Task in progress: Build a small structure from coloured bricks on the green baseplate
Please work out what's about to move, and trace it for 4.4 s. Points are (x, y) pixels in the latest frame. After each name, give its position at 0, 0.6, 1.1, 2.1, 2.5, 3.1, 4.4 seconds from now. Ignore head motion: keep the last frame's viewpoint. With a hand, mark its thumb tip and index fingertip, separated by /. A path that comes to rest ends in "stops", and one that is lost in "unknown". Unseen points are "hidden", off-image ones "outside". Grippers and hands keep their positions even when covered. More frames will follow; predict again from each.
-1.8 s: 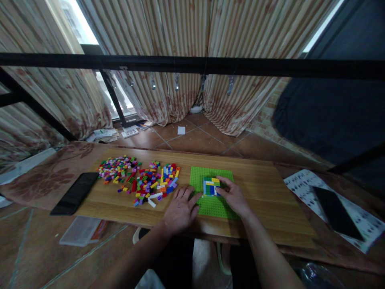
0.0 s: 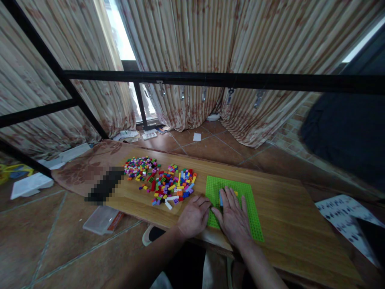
right hand: (215, 207)/(222, 190) (214, 209)/(224, 190) (215, 209)/(224, 190) (212, 210)/(222, 190) (216, 207)/(221, 190) (222, 203)/(225, 190) (224, 203)/(224, 192)

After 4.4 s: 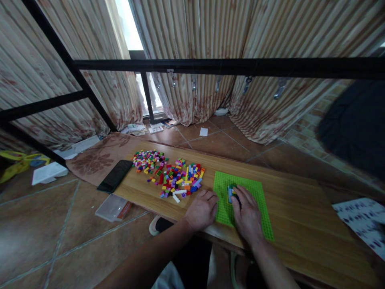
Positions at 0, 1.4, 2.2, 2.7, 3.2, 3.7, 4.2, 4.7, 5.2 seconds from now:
long red brick: hidden hidden hidden hidden hidden hidden (213, 194) (241, 184) (236, 185)
left hand: (218, 206)/(221, 204) (218, 205)/(222, 202) (215, 204)/(220, 200) (151, 175)/(153, 172) (156, 174)/(157, 175) (161, 173)/(161, 172) (208, 193)/(209, 195) (234, 180)/(235, 186) (230, 180)/(232, 185)
right hand: (232, 199)/(233, 188) (301, 196)/(264, 176) (281, 191)/(263, 186) (271, 192)/(260, 186) (267, 191)/(258, 186) (266, 190)/(256, 186) (265, 190)/(263, 186) (247, 188)/(242, 183) (243, 187)/(238, 184)

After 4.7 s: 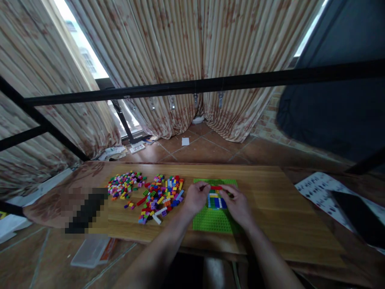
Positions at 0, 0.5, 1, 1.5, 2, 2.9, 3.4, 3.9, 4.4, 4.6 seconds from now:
right hand: (221, 191)/(218, 187) (219, 190)/(215, 188) (220, 189)/(215, 188) (222, 187)/(217, 189) (225, 187)/(222, 186) (225, 189)/(222, 189) (224, 189)/(222, 191) (224, 189)/(222, 191) (226, 186)/(223, 191) (232, 183)/(225, 187)

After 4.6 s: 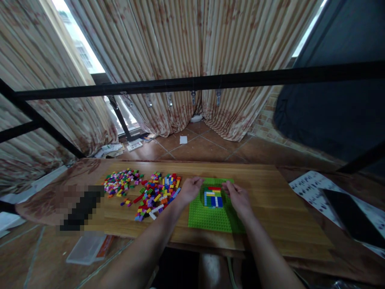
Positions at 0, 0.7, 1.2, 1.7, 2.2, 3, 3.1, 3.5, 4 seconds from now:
long white brick: (157, 209) (157, 209) (157, 209) (157, 209) (161, 209) (165, 207) (165, 205) (164, 202) (208, 190)
left hand: (203, 181)/(207, 185) (163, 208)/(165, 202) (145, 219)/(147, 212) (144, 223)/(145, 213) (154, 222)/(155, 211) (161, 210)/(164, 205) (161, 208)/(164, 206) (160, 205)/(162, 203) (203, 193)/(206, 191)
right hand: (228, 181)/(221, 185) (222, 186)/(221, 187) (222, 188)/(221, 189) (222, 188)/(222, 189) (222, 188)/(222, 189) (222, 188)/(221, 190) (222, 188)/(221, 190) (222, 186)/(221, 188) (218, 188)/(216, 185)

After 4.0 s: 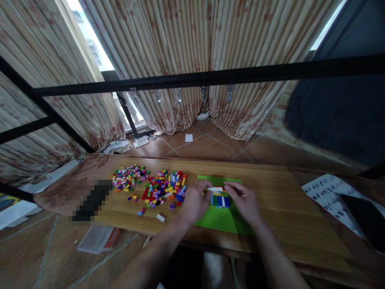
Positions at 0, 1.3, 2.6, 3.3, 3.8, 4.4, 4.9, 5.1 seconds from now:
long red brick: (145, 193) (145, 193) (145, 193) (145, 193) (145, 193) (144, 194) (141, 191) (173, 193)
left hand: (209, 192)/(213, 190) (213, 186)/(217, 188) (211, 184)/(213, 183) (156, 220)/(159, 213) (161, 214)/(166, 208) (144, 197)/(143, 192) (140, 196)/(142, 190) (168, 199)/(174, 195)
right hand: (226, 187)/(223, 184) (228, 188)/(226, 187) (233, 183)/(230, 187) (232, 188)/(230, 188) (232, 189)/(231, 190) (231, 188)/(230, 189) (232, 187)/(230, 188) (235, 184)/(232, 184)

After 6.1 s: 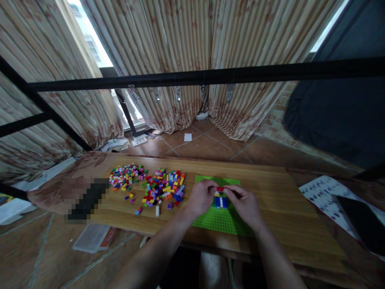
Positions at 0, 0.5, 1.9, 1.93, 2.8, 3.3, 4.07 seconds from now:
left hand: (215, 188)/(221, 189) (210, 187)/(215, 185) (213, 192)/(215, 186) (213, 192)/(215, 186) (213, 191)/(216, 189) (213, 193)/(216, 189) (177, 208)/(177, 202)
right hand: (224, 191)/(222, 188) (225, 194)/(222, 192) (226, 194)/(223, 194) (226, 194)/(223, 193) (225, 190)/(224, 189) (225, 190)/(225, 189) (238, 184)/(234, 186)

